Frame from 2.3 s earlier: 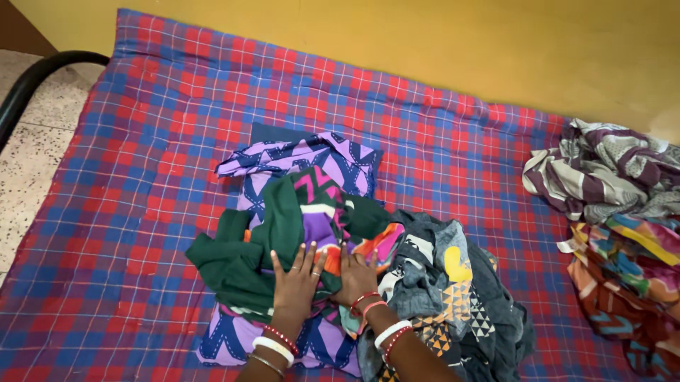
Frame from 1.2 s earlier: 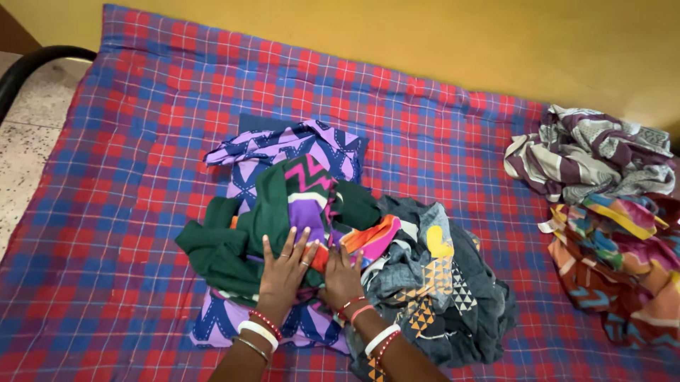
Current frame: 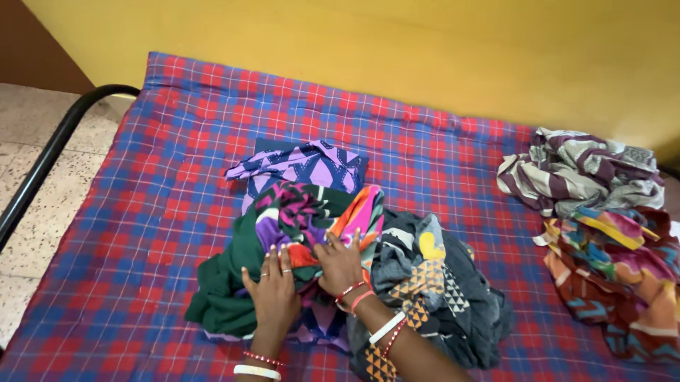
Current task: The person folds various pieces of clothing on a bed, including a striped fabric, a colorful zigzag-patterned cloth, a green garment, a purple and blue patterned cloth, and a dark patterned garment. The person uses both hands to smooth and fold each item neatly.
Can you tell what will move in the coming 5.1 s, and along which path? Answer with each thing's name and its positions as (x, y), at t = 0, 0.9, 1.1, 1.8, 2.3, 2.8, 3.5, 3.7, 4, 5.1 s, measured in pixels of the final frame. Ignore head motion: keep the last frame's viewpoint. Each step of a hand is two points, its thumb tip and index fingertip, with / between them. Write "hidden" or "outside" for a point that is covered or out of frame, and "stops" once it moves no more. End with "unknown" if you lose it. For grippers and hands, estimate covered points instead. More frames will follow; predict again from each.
green multicolored garment: (285, 253) (402, 248) (430, 258) (480, 278) (551, 287) (645, 312) outside outside outside (641, 259)
left hand: (288, 284)/(283, 247) (420, 278)/(430, 239) (444, 287)/(465, 249) (506, 306)/(549, 276) (590, 319)/(637, 290) outside outside outside outside outside
right hand: (326, 270)/(318, 251) (466, 277)/(464, 254) (497, 291)/(494, 268) (556, 329)/(564, 302) (630, 337)/(636, 310) outside outside outside outside (677, 288)/outside

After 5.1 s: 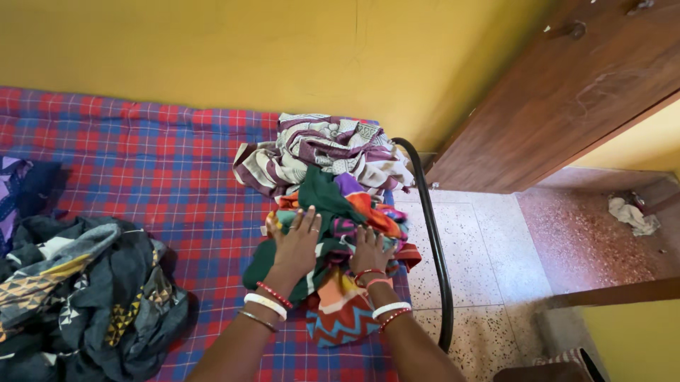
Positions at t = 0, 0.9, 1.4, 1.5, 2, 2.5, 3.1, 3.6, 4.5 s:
green multicolored garment: (327, 225) (343, 225) stops
left hand: (312, 247)/(318, 214) (282, 262)/(282, 225) (241, 262)/(239, 222) (240, 268)/(238, 229) (243, 302)/(243, 261) (192, 306)/(179, 269) (142, 331)/(127, 296) (94, 341)/(82, 298) (18, 362)/outside
right hand: (359, 251)/(363, 223) (303, 243)/(316, 215) (266, 250)/(282, 219) (264, 254)/(281, 223) (265, 289)/(285, 257) (220, 288)/(228, 250) (177, 300)/(181, 259) (129, 314)/(140, 271) (45, 329)/(59, 286)

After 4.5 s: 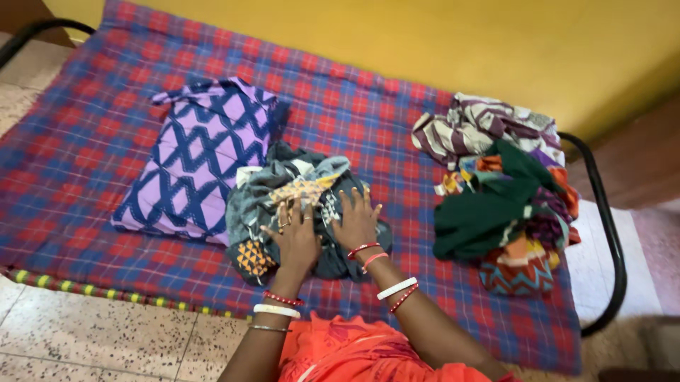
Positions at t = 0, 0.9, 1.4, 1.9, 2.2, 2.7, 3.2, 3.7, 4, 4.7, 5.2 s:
purple and blue patterned pillow: (202, 159) (202, 159) (202, 159) (202, 159) (202, 159) (202, 159) (216, 146) (202, 139) (199, 152) (196, 184) (286, 228)
left hand: (318, 237)/(309, 202) (252, 194)/(244, 165) (240, 167)/(241, 135) (229, 169)/(228, 139) (219, 166)/(216, 141) (218, 154)/(222, 139) (216, 153)/(221, 140) (201, 133)/(207, 129) (197, 124)/(200, 124) (206, 134)/(206, 134) (302, 149)/(300, 151)
right hand: (331, 219)/(343, 191) (270, 177)/(281, 148) (263, 174)/(280, 151) (258, 175)/(273, 153) (249, 168)/(258, 148) (237, 162)/(241, 146) (241, 151)/(243, 148) (214, 126)/(215, 124) (209, 116)/(212, 114) (230, 136)/(233, 132) (329, 161)/(333, 158)

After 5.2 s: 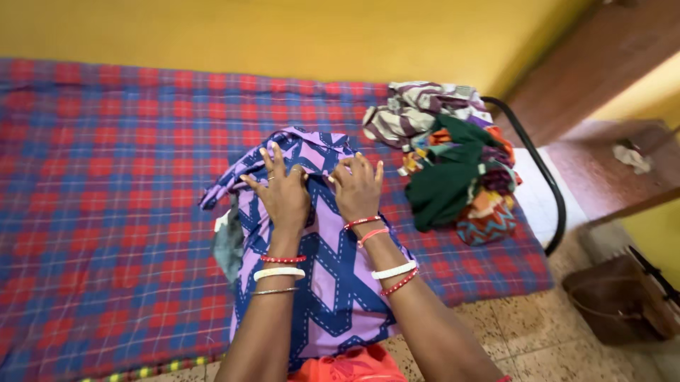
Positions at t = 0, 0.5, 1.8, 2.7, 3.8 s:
purple and blue patterned pillow: (316, 249) (387, 231) (478, 229) (481, 197) (467, 176)
left hand: (304, 173)/(301, 174) (397, 165)/(395, 167) (497, 170)/(493, 170) (516, 122)/(513, 124) (496, 181)/(486, 164)
right hand: (333, 176)/(336, 172) (428, 175)/(431, 172) (526, 177)/(530, 176) (540, 130)/(544, 128) (507, 178)/(507, 178)

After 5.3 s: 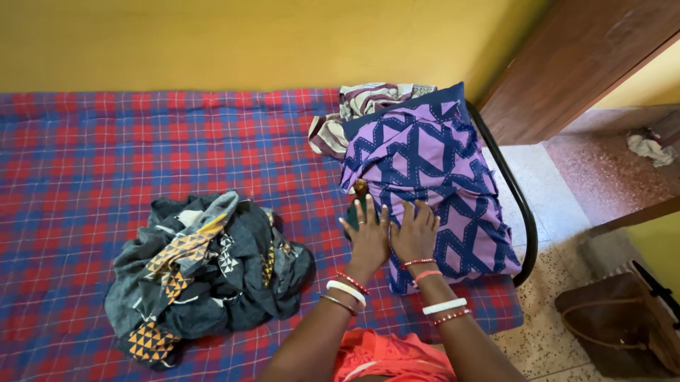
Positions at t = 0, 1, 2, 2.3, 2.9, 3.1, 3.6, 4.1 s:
dark grey patterned garment: (207, 274) (207, 274) (207, 274) (207, 274) (207, 274) (207, 274) (207, 274) (196, 263)
left hand: (390, 227)/(384, 206) (338, 267)/(327, 235) (234, 278)/(221, 248) (207, 293)/(189, 261) (166, 290)/(146, 262) (154, 285)/(136, 259) (143, 268)/(135, 244) (143, 275)/(145, 248)
right hand: (392, 225)/(405, 203) (350, 257)/(361, 227) (253, 272)/(262, 243) (222, 279)/(230, 247) (196, 265)/(203, 235) (192, 258)/(194, 231) (193, 254)/(199, 231) (197, 282)/(195, 262)

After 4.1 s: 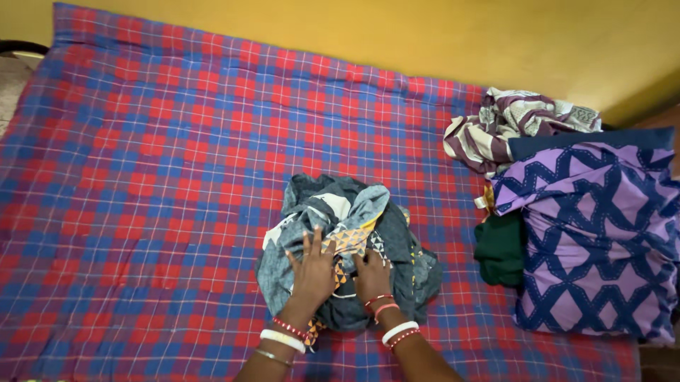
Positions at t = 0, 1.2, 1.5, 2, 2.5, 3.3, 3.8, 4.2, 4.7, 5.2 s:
dark grey patterned garment: (345, 253) (332, 278) (343, 286) (341, 274) (338, 290) (292, 286) (290, 292) (300, 273) (319, 272) (304, 271)
left hand: (332, 270)/(332, 242) (317, 218)/(314, 199) (303, 224)/(304, 207) (245, 231)/(233, 217) (256, 228)/(258, 216) (175, 200)/(182, 184) (218, 220)/(209, 187) (188, 184)/(193, 167) (256, 214)/(231, 177) (234, 210)/(197, 187)
right hand: (356, 276)/(355, 255) (336, 208)/(335, 200) (375, 226)/(369, 213) (403, 205)/(391, 189) (321, 225)/(326, 212) (290, 225)/(286, 208) (242, 213)/(234, 195) (288, 210)/(278, 195) (264, 184)/(251, 166) (231, 174)/(216, 164)

